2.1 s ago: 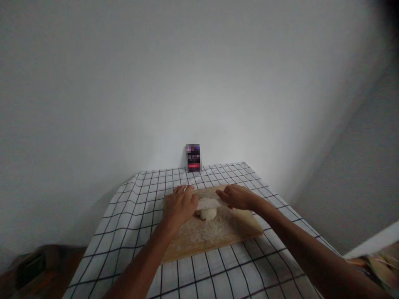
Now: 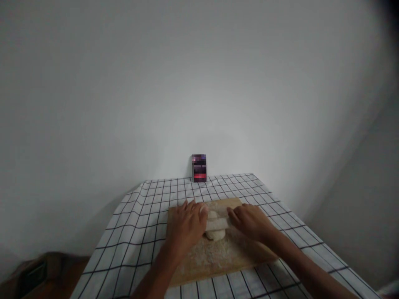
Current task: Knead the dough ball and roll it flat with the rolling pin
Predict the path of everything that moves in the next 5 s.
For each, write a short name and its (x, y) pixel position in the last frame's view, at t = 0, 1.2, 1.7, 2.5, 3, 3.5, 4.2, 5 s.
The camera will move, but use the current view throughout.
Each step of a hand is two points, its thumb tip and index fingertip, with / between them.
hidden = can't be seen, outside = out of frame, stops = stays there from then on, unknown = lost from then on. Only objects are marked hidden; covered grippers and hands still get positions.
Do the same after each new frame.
floured wooden rolling pin: (215, 224) (216, 228) (217, 225) (218, 233) (218, 233) (217, 236) (214, 272) (219, 226)
left hand: (202, 211)/(204, 208) (206, 213)/(203, 204) (208, 212)/(204, 205) (212, 220)/(205, 209) (212, 221)/(205, 210) (211, 218)/(208, 217) (208, 224)/(216, 212) (207, 209)/(208, 205)
right hand: (230, 213)/(237, 225) (231, 216)/(237, 229) (233, 217)/(239, 231) (233, 227)/(235, 232) (233, 222)/(237, 233) (234, 226)/(236, 239) (226, 278)/(244, 282) (232, 212)/(246, 229)

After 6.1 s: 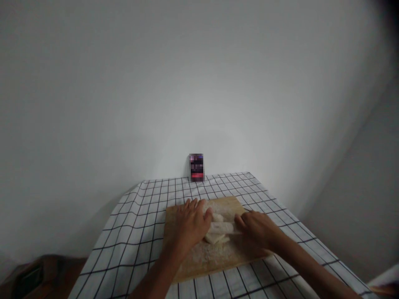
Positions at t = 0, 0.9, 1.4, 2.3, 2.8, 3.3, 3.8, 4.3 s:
floured wooden rolling pin: (219, 228) (218, 229) (219, 230) (219, 233) (221, 250) (220, 258) (216, 221) (217, 217)
piece of white dough: (216, 229) (215, 230) (216, 230) (217, 229) (216, 228) (216, 221) (217, 227) (217, 227)
left hand: (208, 212)/(205, 203) (209, 211)/(207, 207) (212, 214)/(208, 208) (212, 214)/(208, 207) (208, 230)/(208, 219) (210, 216)/(211, 208) (206, 212)/(209, 207) (205, 201)/(204, 198)
right hand: (238, 224)/(244, 231) (236, 217)/(238, 227) (238, 220)/(233, 223) (239, 223)/(234, 223) (234, 256)/(239, 246) (234, 264)/(239, 253) (225, 218)/(239, 219) (229, 199)/(228, 206)

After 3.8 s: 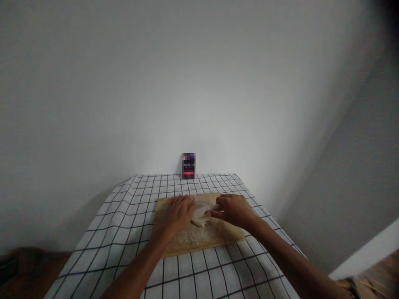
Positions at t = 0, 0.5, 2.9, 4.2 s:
left hand: (192, 203)/(196, 200) (193, 194)/(192, 192) unknown
right hand: (208, 208)/(219, 209) (213, 194)/(213, 200) (216, 198)/(217, 205) (207, 215)/(219, 214)

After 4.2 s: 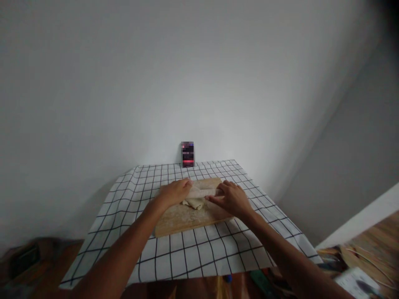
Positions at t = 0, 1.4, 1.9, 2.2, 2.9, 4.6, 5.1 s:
floured wooden rolling pin: (200, 194) (198, 192) (199, 192) (199, 202) (200, 200) (198, 188) (199, 200)
left hand: (192, 183)/(192, 190) (192, 183)/(189, 179) (189, 183)/(190, 177) (191, 193)/(191, 183) (192, 191)/(193, 183) (192, 174)/(188, 177) (195, 188)/(192, 183)
right hand: (207, 198)/(219, 196) (211, 182)/(207, 184) (212, 180)/(211, 183) (216, 192)/(213, 193) (216, 191)/(211, 190) (204, 173)/(207, 178) (211, 189)/(209, 192)

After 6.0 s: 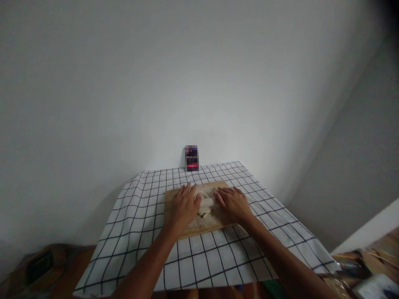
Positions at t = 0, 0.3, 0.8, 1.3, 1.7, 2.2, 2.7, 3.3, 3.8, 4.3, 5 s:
floured wooden rolling pin: (205, 203) (206, 207) (206, 215) (207, 213) (210, 214) (210, 214) (210, 215) (203, 196) (202, 203) (203, 204) (206, 214)
left hand: (199, 194)/(196, 186) (199, 203)/(199, 193) (198, 215)/(200, 202) (200, 214)/(198, 202) (211, 208)/(208, 199) (210, 205)/(210, 197) (205, 200)/(205, 195) (196, 190)/(197, 197) (190, 185)/(189, 185) (191, 187)/(191, 183) (193, 202)/(193, 190)
right hand: (216, 193)/(214, 196) (216, 202)/(215, 200) (217, 210)/(217, 207) (217, 210)/(218, 207) (213, 219)/(221, 210) (212, 220)/(221, 211) (214, 217)/(220, 212) (211, 190)/(220, 198) (208, 185)/(206, 187) (214, 190)/(210, 192) (220, 204)/(215, 205)

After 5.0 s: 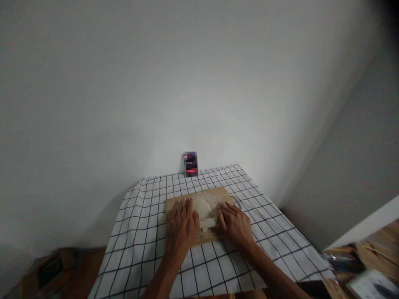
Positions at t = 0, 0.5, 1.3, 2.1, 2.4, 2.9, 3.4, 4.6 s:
floured wooden rolling pin: (206, 223) (207, 227) (206, 228) (204, 217) (200, 211) (199, 204) (203, 213) (199, 203)
left hand: (194, 212)/(193, 199) (194, 220)/(194, 207) (193, 218)/(192, 208) (192, 208)/(191, 203) (189, 199)/(188, 199) (186, 187)/(184, 195) (194, 206)/(195, 201) (190, 189)/(186, 196)
right hand: (220, 213)/(215, 213) (221, 216)/(216, 214) (219, 216)/(214, 216) (212, 201)/(218, 211) (209, 197)/(210, 199) (206, 186)/(209, 190) (212, 196)/(213, 201) (207, 189)/(210, 193)

